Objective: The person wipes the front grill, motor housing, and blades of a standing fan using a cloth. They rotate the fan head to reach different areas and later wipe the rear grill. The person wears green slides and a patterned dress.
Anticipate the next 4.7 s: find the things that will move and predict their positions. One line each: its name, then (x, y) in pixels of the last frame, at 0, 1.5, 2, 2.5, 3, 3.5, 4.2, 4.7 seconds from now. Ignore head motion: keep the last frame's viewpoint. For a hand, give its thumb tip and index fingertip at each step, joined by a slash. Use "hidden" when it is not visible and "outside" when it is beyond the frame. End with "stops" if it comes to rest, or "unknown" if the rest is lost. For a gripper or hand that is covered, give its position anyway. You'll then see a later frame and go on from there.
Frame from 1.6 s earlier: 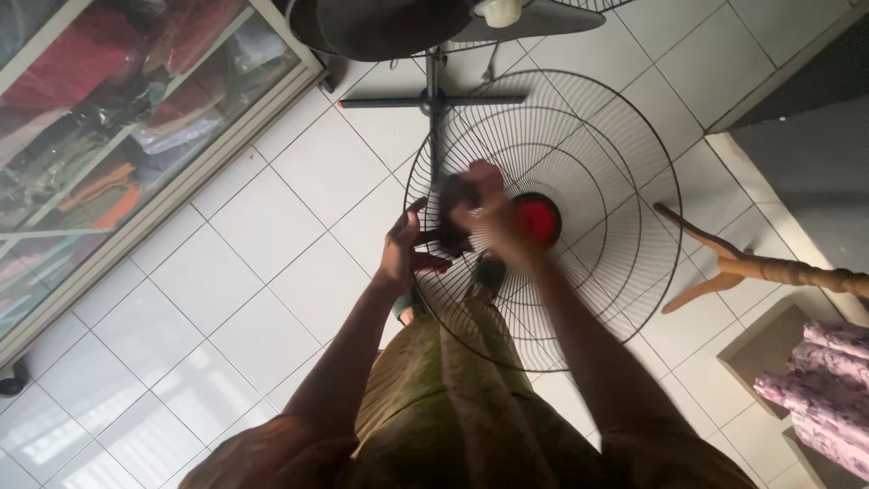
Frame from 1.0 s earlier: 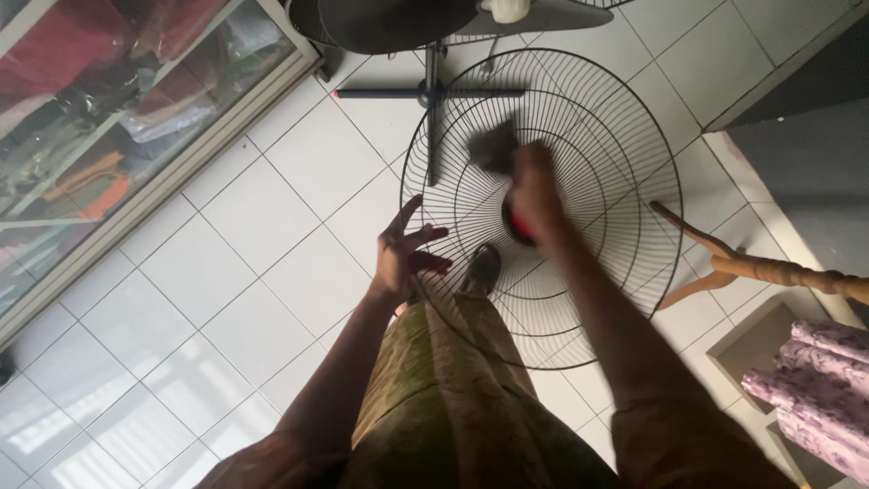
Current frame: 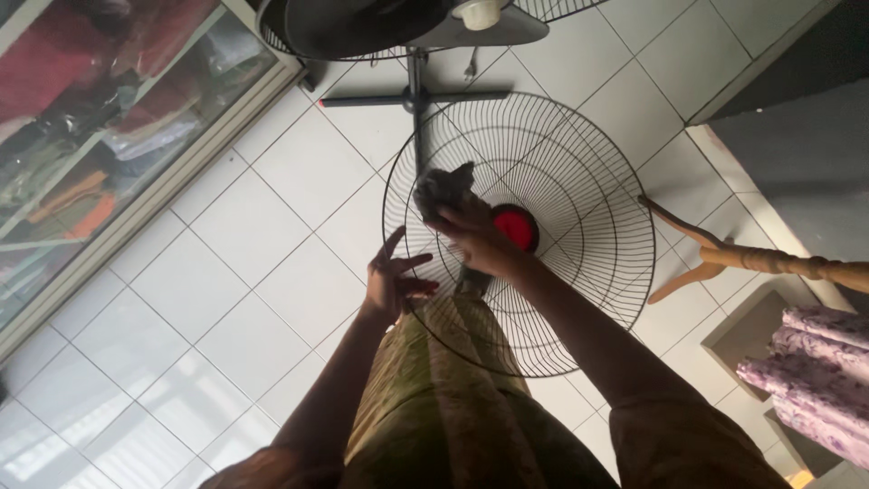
black wire fan grill with red hub: (516, 231) (501, 215) (538, 191) (522, 208) (532, 193) (534, 195) (519, 221) (540, 205)
dark cleaning cloth: (443, 193) (574, 257) (467, 209) (536, 151) (457, 228) (528, 158) (507, 224) (475, 175)
left hand: (402, 261)/(399, 230) (410, 252)/(392, 222) (440, 227)/(425, 195) (428, 244)/(414, 202) (433, 230)/(416, 201) (396, 227)/(413, 208) (434, 261)/(418, 220) (398, 249)/(416, 215)
right hand: (450, 243)/(426, 217) (563, 260)/(571, 257) (467, 213)/(462, 190) (562, 147)/(558, 126) (465, 251)/(462, 240) (536, 184)/(527, 168) (514, 228)/(518, 229) (489, 185)/(480, 179)

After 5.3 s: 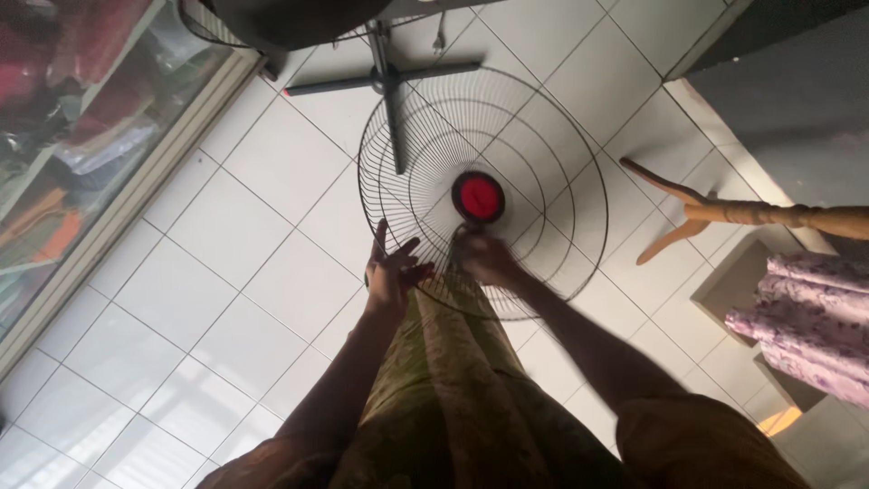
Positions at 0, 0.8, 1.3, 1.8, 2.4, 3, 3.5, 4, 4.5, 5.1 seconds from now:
black wire fan grill with red hub: (481, 194) (465, 154) (465, 180) (509, 235) (478, 189) (473, 182) (477, 178) (476, 204) (458, 198) (461, 196)
dark cleaning cloth: (466, 246) (528, 222) (475, 254) (487, 202) (445, 213) (519, 203) (522, 142) (504, 143) (508, 211) (519, 138)
left hand: (405, 258)/(381, 223) (379, 216)/(361, 200) (395, 207)/(375, 212) (474, 272)/(485, 256) (411, 182)/(438, 172) (373, 185)/(401, 170) (351, 199)/(382, 177) (361, 204)/(392, 186) (393, 211)/(419, 193) (386, 214)/(406, 193)
right hand: (463, 260)/(462, 248) (544, 209)/(549, 201) (469, 287)/(478, 260) (483, 231)/(489, 196) (473, 230)/(486, 195) (515, 189)/(529, 181) (510, 138)/(526, 106) (513, 164)/(515, 140) (503, 170)/(511, 150) (526, 163)/(525, 164)

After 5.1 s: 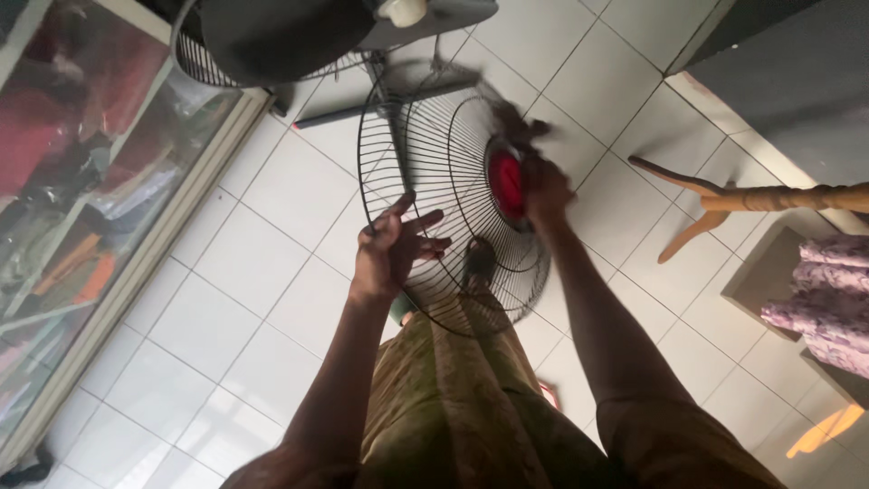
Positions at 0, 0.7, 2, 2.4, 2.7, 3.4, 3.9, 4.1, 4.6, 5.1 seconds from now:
black wire fan grill with red hub: (464, 194) (518, 206) (509, 178) (514, 185) (499, 190) (469, 203) (471, 197) (475, 196) (458, 202) (446, 190)
dark cleaning cloth: (520, 140) (632, 206) (459, 173) (417, 209) (441, 184) (515, 153) (419, 198) (412, 187) (495, 137) (546, 175)
left hand: (393, 214)/(413, 197) (316, 230)/(399, 190) (403, 179)/(448, 171) (408, 199)/(437, 180) (400, 194)/(439, 176) (382, 212)/(414, 187) (367, 214)/(401, 187) (368, 213)/(400, 188) (372, 219)/(407, 195) (348, 224)/(390, 193)
right hand: (529, 164)/(528, 165) (658, 167)/(629, 180) (470, 169)/(504, 108) (438, 193)/(424, 150) (478, 178)/(505, 130) (522, 170)/(521, 160) (412, 233)/(403, 207) (428, 229)/(417, 192) (497, 137)/(489, 129) (548, 174)/(543, 173)

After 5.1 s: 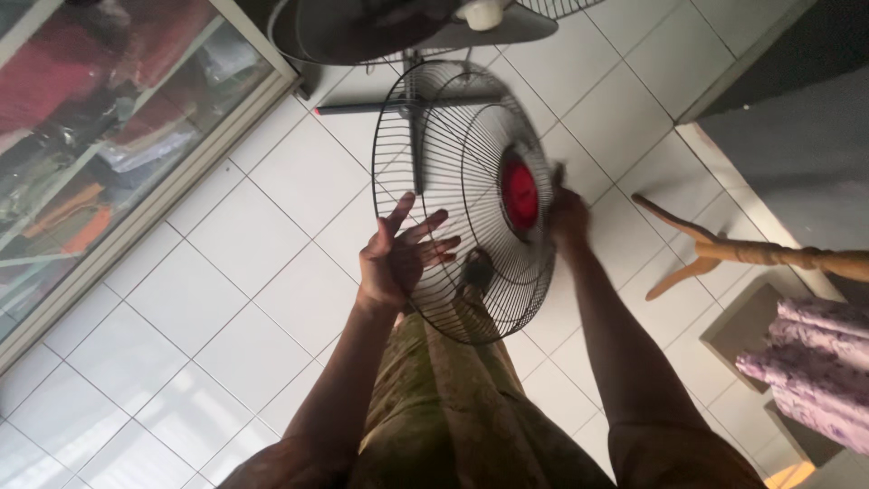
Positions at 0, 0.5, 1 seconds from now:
black wire fan grill with red hub: (471, 200) (499, 205) (493, 250)
dark cleaning cloth: (555, 201) (636, 199) (564, 190)
left hand: (376, 219)/(413, 196) (335, 230)/(370, 209) (485, 175)/(487, 191)
right hand: (557, 200)/(553, 199) (659, 139)/(639, 168) (536, 155)/(542, 159)

